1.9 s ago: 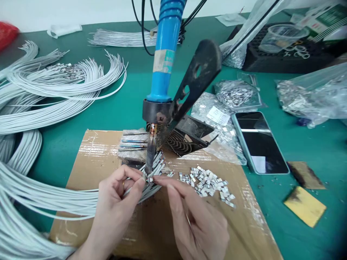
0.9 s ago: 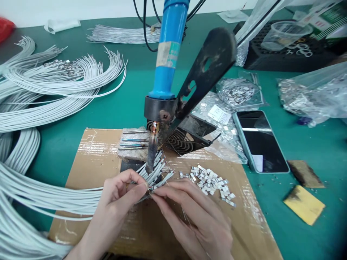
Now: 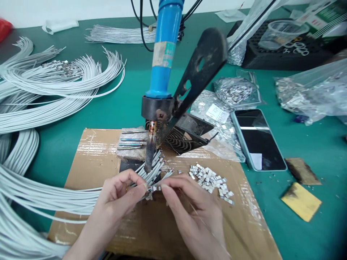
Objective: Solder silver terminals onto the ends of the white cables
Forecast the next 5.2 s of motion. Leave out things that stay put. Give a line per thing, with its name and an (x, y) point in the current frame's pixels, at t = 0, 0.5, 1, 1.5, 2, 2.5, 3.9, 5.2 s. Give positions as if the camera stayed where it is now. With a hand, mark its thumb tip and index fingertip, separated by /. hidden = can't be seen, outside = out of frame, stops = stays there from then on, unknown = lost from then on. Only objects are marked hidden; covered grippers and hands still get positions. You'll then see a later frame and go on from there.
white cable: (81, 222) (84, 217) (84, 217) (84, 215) (83, 213) (83, 214) (81, 214) (78, 241)
thin solder wire: (191, 214) (198, 216) (200, 226) (184, 217) (183, 215) (182, 216) (180, 216) (195, 255)
small silver terminal: (156, 188) (152, 187) (154, 183) (152, 174) (151, 173) (150, 174) (149, 174) (156, 224)
left hand: (148, 179)/(143, 194) (152, 187)/(144, 195) (147, 180)/(142, 191) (146, 174)/(140, 183) (144, 170)/(141, 181) (141, 170)/(139, 182) (142, 170)/(140, 181) (157, 250)/(151, 245)
right hand: (163, 183)/(160, 192) (156, 183)/(160, 204) (171, 180)/(160, 184) (168, 186)/(166, 199) (167, 186)/(167, 201) (165, 186)/(166, 202) (163, 185)/(164, 201) (161, 214)/(164, 241)

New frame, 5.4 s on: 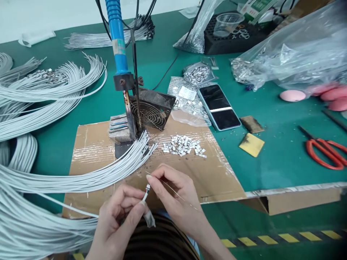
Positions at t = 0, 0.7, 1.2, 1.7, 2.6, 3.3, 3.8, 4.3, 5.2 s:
white cable: (88, 214) (87, 225) (126, 234) stops
white cable: hidden hidden hidden hidden (85, 220) (66, 226) (70, 225) (76, 223) (79, 214)
thin solder wire: (176, 194) (252, 208) hidden hidden hidden (167, 200) (167, 210) (174, 211) (165, 209)
small silver terminal: (148, 187) (151, 194) (146, 229) stops
small silver terminal: hidden hidden hidden hidden hidden (143, 192) (136, 200) (142, 202) (139, 190)
left hand: (148, 198)/(145, 200) (138, 206)/(142, 212) (108, 188)/(112, 184) (110, 203)/(119, 197) (139, 188)/(148, 186) (129, 195)/(131, 210) (135, 194)/(133, 207) (140, 197)/(135, 213) (137, 186)/(136, 194)
right hand: (149, 175)/(153, 192) (230, 146)/(197, 149) (233, 150)/(201, 158) (225, 148)/(199, 158) (194, 164)/(198, 167) (142, 192)/(144, 194) (136, 199)/(132, 198) (142, 203)/(139, 212) (147, 192)/(137, 192)

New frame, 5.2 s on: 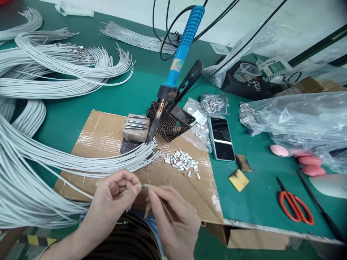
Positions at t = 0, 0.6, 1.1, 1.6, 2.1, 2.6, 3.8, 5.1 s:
white cable: (82, 193) (87, 190) (89, 188) (91, 187) (91, 187) (90, 187) (91, 188) (99, 184)
thin solder wire: (167, 211) (175, 202) (176, 197) (177, 199) (179, 197) (174, 203) (175, 209) (176, 209)
small silver terminal: (145, 187) (148, 184) (150, 194) (152, 197) (155, 188) (150, 189) (148, 187) (149, 186)
left hand: (141, 183)/(137, 190) (144, 187)/(141, 191) (144, 186)/(143, 193) (143, 188)/(146, 201) (147, 190)/(139, 195) (147, 190)/(138, 195) (147, 185)/(139, 193) (148, 177)/(145, 188)
right hand: (151, 192)/(144, 188) (150, 182)/(147, 183) (149, 185)/(143, 184) (148, 190)/(143, 196) (155, 184)/(149, 185) (152, 191)/(148, 186) (152, 193)/(148, 187) (150, 184)/(145, 182)

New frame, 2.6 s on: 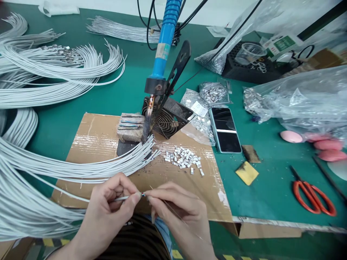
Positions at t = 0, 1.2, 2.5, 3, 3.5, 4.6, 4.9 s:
white cable: (80, 199) (81, 199) (89, 194) (89, 192) (89, 191) (91, 191) (93, 188)
thin solder wire: (172, 209) (174, 216) (175, 215) (178, 206) (175, 208) (178, 200) (174, 195)
small silver terminal: (145, 194) (144, 192) (145, 190) (157, 194) (150, 191) (151, 185) (148, 184)
left hand: (144, 196)/(134, 202) (143, 190)/(135, 200) (143, 181)/(141, 194) (149, 181)/(138, 192) (148, 182)/(140, 194) (145, 183)/(144, 192) (142, 180)/(145, 189)
right hand: (149, 197)/(142, 192) (149, 198)/(143, 194) (147, 189)/(141, 187) (155, 190)/(151, 188) (152, 190)/(146, 187) (154, 182)/(152, 183) (150, 181)/(148, 179)

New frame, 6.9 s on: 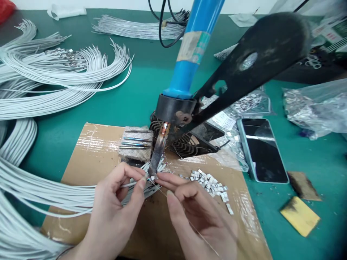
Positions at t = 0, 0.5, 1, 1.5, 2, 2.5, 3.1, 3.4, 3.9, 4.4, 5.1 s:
right hand: (169, 188)/(172, 210) (168, 187)/(172, 209) (168, 188)/(173, 207) (167, 188)/(172, 208) (166, 187)/(171, 207) (165, 187)/(170, 205) (164, 188)/(169, 205) (163, 188)/(167, 205) (163, 188)/(166, 206) (164, 186)/(167, 205) (163, 186)/(166, 203)

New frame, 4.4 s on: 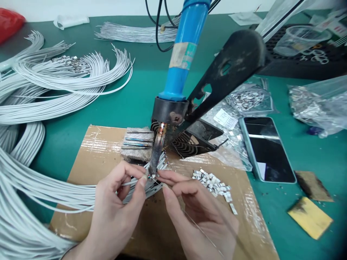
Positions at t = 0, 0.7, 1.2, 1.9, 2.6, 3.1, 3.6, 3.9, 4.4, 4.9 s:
white cable: (84, 210) (83, 210) (83, 210) (83, 211) (82, 210) (83, 211) (83, 213) (84, 231) (113, 245) (103, 243)
small silver terminal: (153, 176) (153, 176) (153, 176) (153, 177) (153, 177) (152, 177) (153, 179) (159, 211) (162, 233) hidden
left hand: (145, 178)/(144, 185) (146, 179)/(144, 185) (146, 179)/(145, 186) (141, 178)/(143, 186) (141, 178)/(145, 187) (143, 180)/(145, 188) (141, 182)/(143, 190) (145, 211)/(147, 224) (105, 214)/(115, 210) unknown
right hand: (165, 184)/(168, 202) (163, 184)/(166, 200) (164, 184)/(166, 199) (163, 184)/(165, 200) (163, 185)/(165, 199) (161, 184)/(162, 197) (166, 184)/(166, 195) (343, 234)/(270, 205) (260, 217)/(211, 199) (211, 201)/(209, 199)

